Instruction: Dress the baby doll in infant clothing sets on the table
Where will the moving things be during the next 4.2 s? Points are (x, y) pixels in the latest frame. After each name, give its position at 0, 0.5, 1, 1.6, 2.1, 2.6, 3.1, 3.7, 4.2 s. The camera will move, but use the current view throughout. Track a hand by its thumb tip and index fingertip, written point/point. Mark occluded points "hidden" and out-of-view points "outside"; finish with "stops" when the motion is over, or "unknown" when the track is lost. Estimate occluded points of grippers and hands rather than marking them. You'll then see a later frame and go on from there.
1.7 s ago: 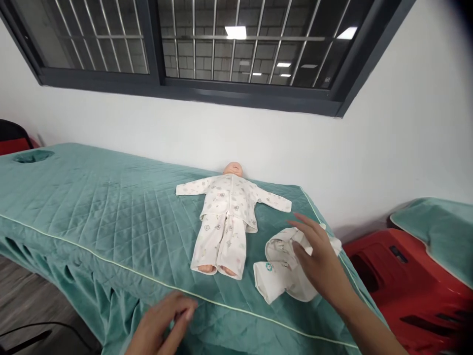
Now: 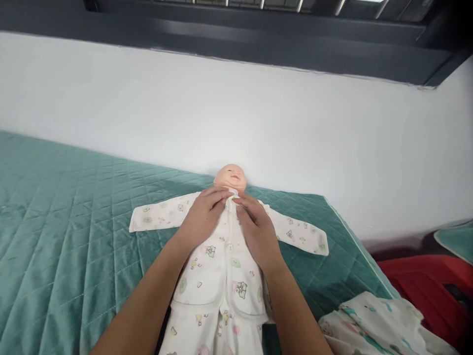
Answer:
white printed baby jacket: (228, 246) (228, 243) (227, 244) (227, 245) (227, 242) (227, 241) (225, 241) (223, 234) (221, 229)
left hand: (224, 198)/(237, 196) (227, 203)/(234, 205) (233, 216)/(238, 218) (239, 217)/(229, 232) (227, 256)/(232, 251) (231, 253)/(229, 249) (223, 239)/(219, 226) (212, 224)/(211, 226) (152, 206)/(149, 205)
right hand: (239, 207)/(232, 199) (240, 209)/(237, 202) (241, 226)/(241, 217) (242, 220)/(241, 220) (234, 250)/(237, 227) (231, 250)/(237, 226) (230, 251)/(237, 237) (225, 244)/(234, 245) (285, 230)/(282, 234)

